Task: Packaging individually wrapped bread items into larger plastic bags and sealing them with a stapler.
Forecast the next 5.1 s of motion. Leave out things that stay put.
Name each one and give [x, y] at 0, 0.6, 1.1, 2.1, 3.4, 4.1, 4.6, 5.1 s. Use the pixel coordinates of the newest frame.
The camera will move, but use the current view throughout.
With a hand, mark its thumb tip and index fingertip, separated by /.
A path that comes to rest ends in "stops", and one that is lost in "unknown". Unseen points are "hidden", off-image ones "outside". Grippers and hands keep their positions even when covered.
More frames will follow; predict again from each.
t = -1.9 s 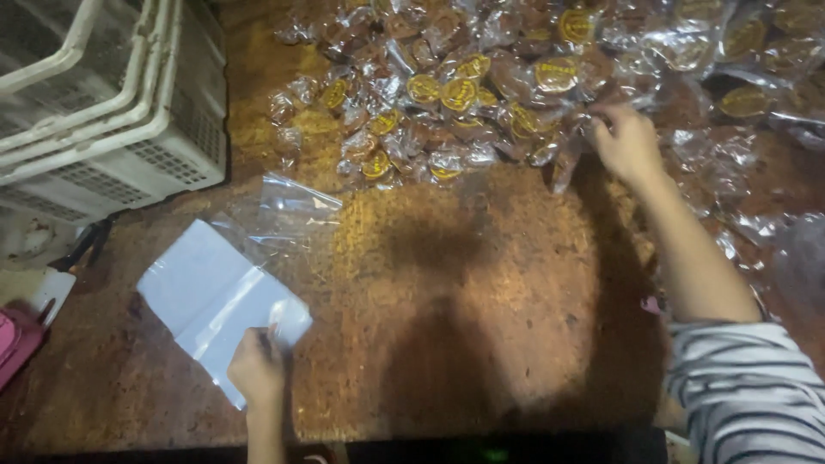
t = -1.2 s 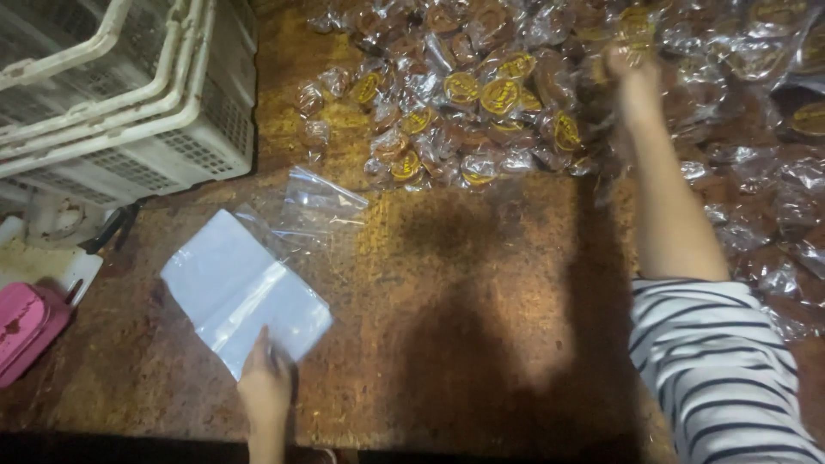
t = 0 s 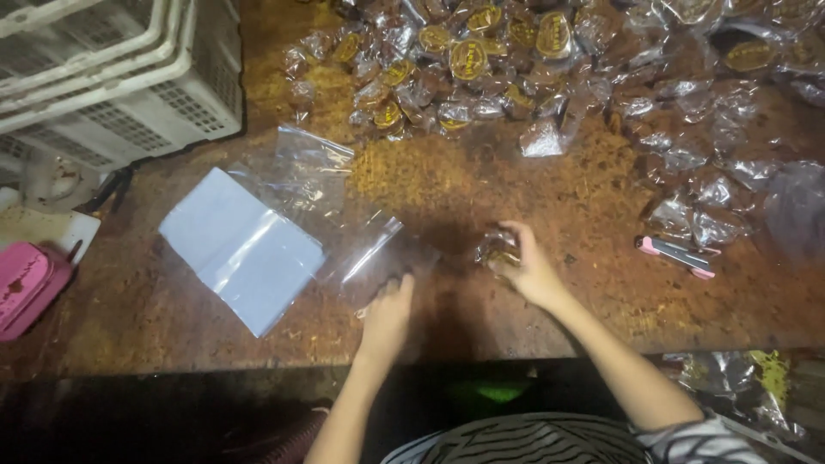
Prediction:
clear plastic bag: [374, 262] [405, 254] [422, 264] [432, 259] [432, 263] [425, 256] [413, 250] [419, 261]
wrapped bread with yellow label: [498, 249] [430, 279] [423, 256] hidden [422, 280] stops
wrapped bread with yellow label: [468, 58] [468, 58] [468, 58] [469, 60] [621, 228] [638, 152] [630, 185] [576, 334]
left hand: [400, 302]/[406, 277] [445, 322]/[452, 284] [487, 362]/[501, 357] [454, 268]/[433, 244] [478, 350]/[491, 339] [445, 352]/[479, 327] [461, 342]/[475, 311] [498, 316]/[506, 297]
right hand: [490, 263]/[503, 220] [458, 319]/[451, 308] [434, 251]/[429, 228] [478, 52]/[489, 30] [608, 223]/[626, 214] [642, 133]/[659, 128] [627, 205]/[644, 163] [568, 334]/[544, 318]

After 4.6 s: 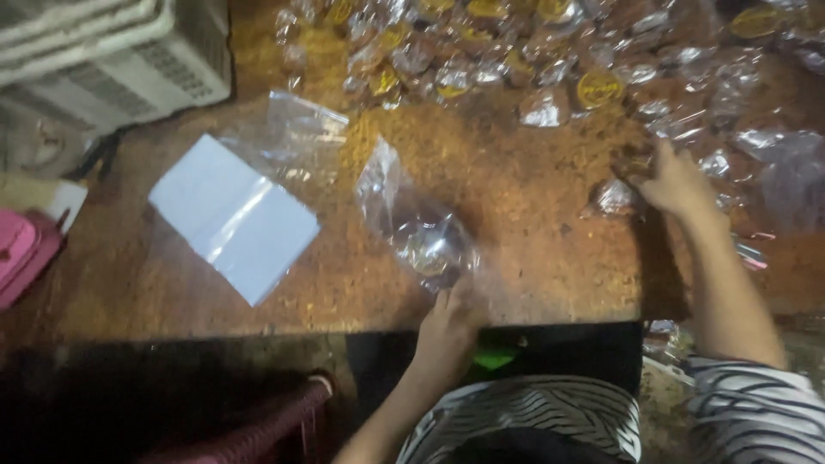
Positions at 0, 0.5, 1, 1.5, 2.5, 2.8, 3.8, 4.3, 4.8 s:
clear plastic bag: [415, 226] [425, 234] [421, 242] [456, 263] [452, 251] [458, 255] [458, 242] [442, 255] [437, 244]
wrapped bread with yellow label: [423, 247] [423, 247] [423, 247] [408, 219] hidden hidden hidden [393, 225] hidden
wrapped bread with yellow label: [634, 165] [568, 320] [484, 266] [430, 245] [445, 230] [452, 234] [428, 221] [416, 214] [418, 203]
left hand: [462, 318]/[476, 288] [499, 294]/[508, 274] [493, 306]/[511, 286] [561, 370]/[571, 363] [448, 248]/[445, 212] [453, 257]/[445, 215] [429, 206]/[438, 182] [407, 207]/[399, 210] [422, 198]/[417, 167]
right hand: [632, 183]/[652, 140] [567, 312]/[544, 297] [518, 268]/[505, 261] [439, 238]/[439, 228] [445, 238]/[457, 222] [464, 269]/[470, 267] [435, 230]/[438, 229] [416, 261]/[410, 242] [438, 236]/[444, 221]

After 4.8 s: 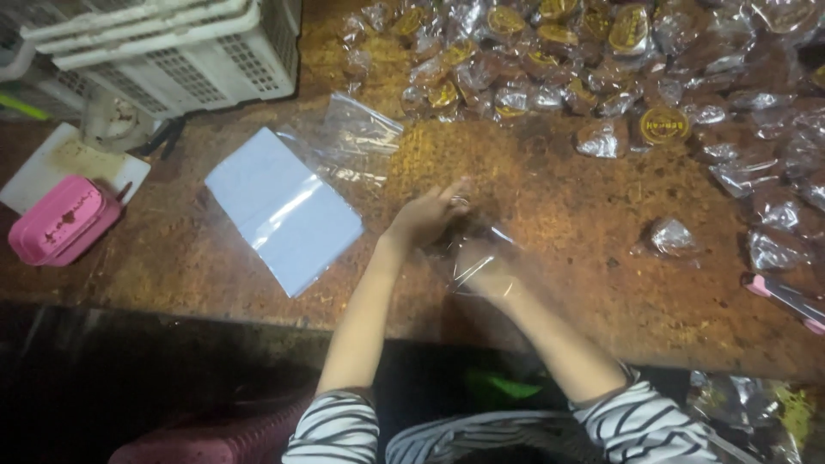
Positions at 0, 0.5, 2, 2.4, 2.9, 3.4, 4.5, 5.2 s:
clear plastic bag: [474, 258] [472, 267] [467, 249] [462, 245] [455, 247] [461, 266] [473, 277] [473, 279]
wrapped bread with yellow label: [464, 216] [466, 206] [457, 196] stops
wrapped bread with yellow label: [664, 125] [664, 125] [662, 135] [566, 134] [566, 224] [528, 370] [454, 268] [448, 261]
left hand: [470, 211]/[468, 180] [467, 198]/[468, 167] [511, 341]/[518, 339] [485, 341]/[493, 347] [498, 322]/[499, 316] [492, 339]/[508, 330] [426, 224]/[431, 211] [437, 229]/[449, 212]
right hand: [474, 250]/[481, 236] [433, 242]/[444, 236] [639, 154]/[675, 144] [556, 132]/[590, 125] [554, 216]/[541, 188] [522, 353]/[521, 340] [442, 260]/[445, 234] [439, 274]/[452, 218]

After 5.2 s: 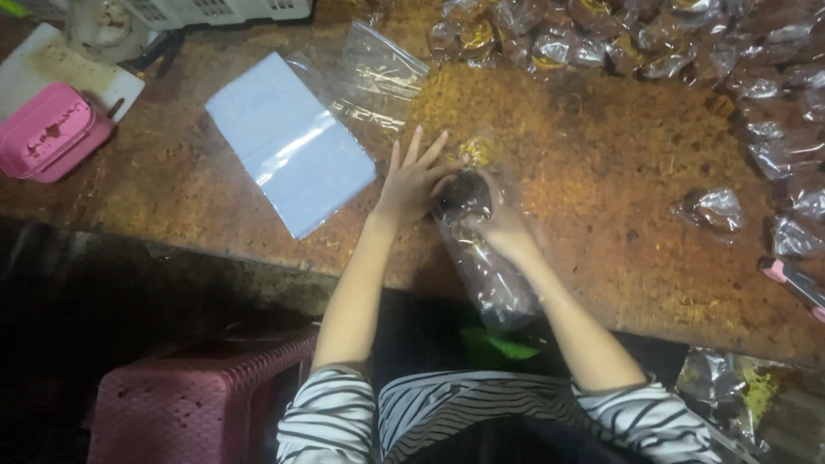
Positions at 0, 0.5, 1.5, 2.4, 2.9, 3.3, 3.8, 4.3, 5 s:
clear plastic bag: [487, 235] [494, 230] [490, 235] [478, 240] [470, 225] [460, 238] [463, 210] [474, 221] [474, 221]
wrapped bread with yellow label: [467, 213] [474, 208] [479, 209] [476, 193] [475, 184] stops
wrapped bread with large oval label: hidden hidden hidden outside outside outside outside [722, 36] [753, 117]
left hand: [455, 179]/[470, 162] [473, 201]/[483, 163] [479, 208]/[487, 192] [503, 226]/[503, 196] [519, 329]/[546, 307] [520, 300]/[526, 275] [489, 174]/[485, 154] outside [731, 106]/[706, 67]
right hand: [455, 226]/[474, 168] [483, 192]/[515, 187] [488, 208]/[493, 209] [746, 229]/[741, 215] [819, 138]/outside outside outside outside outside/[789, 28]

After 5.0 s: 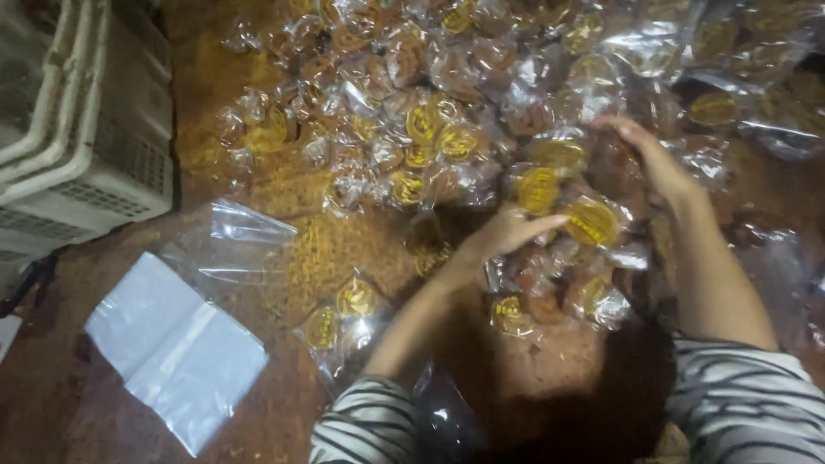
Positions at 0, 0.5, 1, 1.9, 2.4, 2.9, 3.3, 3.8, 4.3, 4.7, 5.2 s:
clear plastic bag: [380, 354] [380, 354] [380, 354] [380, 354] [380, 354] [384, 355] [389, 366] [392, 357] [376, 365] [367, 372] [366, 384]
wrapped bread with yellow label: hidden hidden hidden hidden [559, 321] [603, 449] [661, 399] [563, 426] [562, 420] outside [405, 399]
wrapped bread with yellow label: hidden [432, 256] [450, 327] [473, 398] hidden hidden hidden hidden hidden hidden hidden
wrapped bread with large oval label: [592, 220] [668, 292] stops
left hand: [569, 214]/[541, 167] [369, 179]/[344, 158] [407, 190]/[372, 161] [361, 198]/[331, 173] [481, 312]/[475, 273] [459, 392]/[454, 358] [476, 437]/[476, 402] outside/[462, 448] outside outside/[429, 452] outside/[456, 457]
right hand: [626, 132]/[592, 126] [472, 278]/[468, 265] [445, 358]/[455, 302] [450, 413]/[464, 400] [596, 333]/[585, 311] [592, 457]/[623, 433] [672, 402]/[692, 397] [544, 432]/[600, 398] [565, 433]/[552, 377] [480, 431]/outside [413, 401]/[426, 361]

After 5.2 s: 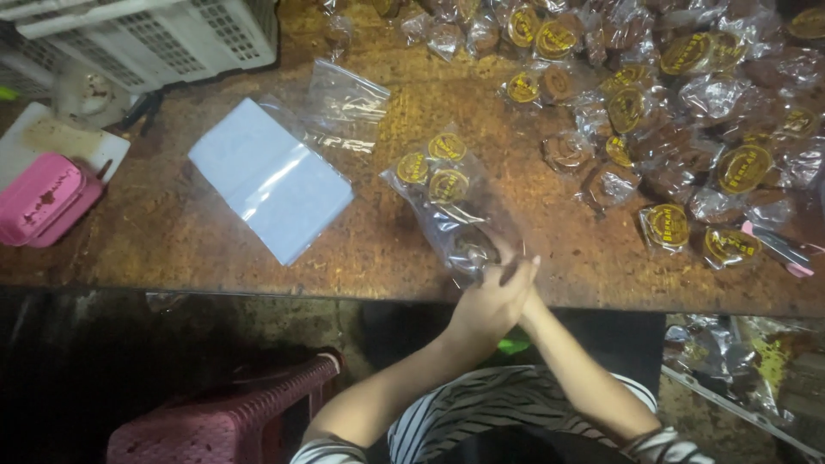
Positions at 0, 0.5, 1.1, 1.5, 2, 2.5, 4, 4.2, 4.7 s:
clear plastic bag: [451, 213] [459, 211] [458, 202] [470, 208] [470, 208] [474, 215] [464, 214] [467, 217] [466, 221]
wrapped bread with yellow label: [472, 247] [499, 212] [485, 186] [488, 195] stops
wrapped bread with yellow label: [665, 226] [665, 226] [665, 226] [656, 224] [692, 230] [619, 248] [476, 225] [473, 239] [477, 239]
left hand: [511, 289]/[530, 268] [483, 218]/[495, 191] [501, 250]/[499, 199] [588, 185]/[574, 188] [631, 201]/[610, 196] [527, 295]/[525, 297] [514, 308]/[511, 315] [513, 311]/[506, 322] [463, 221]/[466, 195]
right hand: [485, 241]/[497, 218] [494, 216]/[515, 201] [494, 263]/[496, 256] [646, 230]/[694, 204] [701, 221]/[706, 216] [607, 270]/[627, 248] [460, 232]/[485, 241] [468, 233]/[480, 258] [481, 245]/[486, 225]

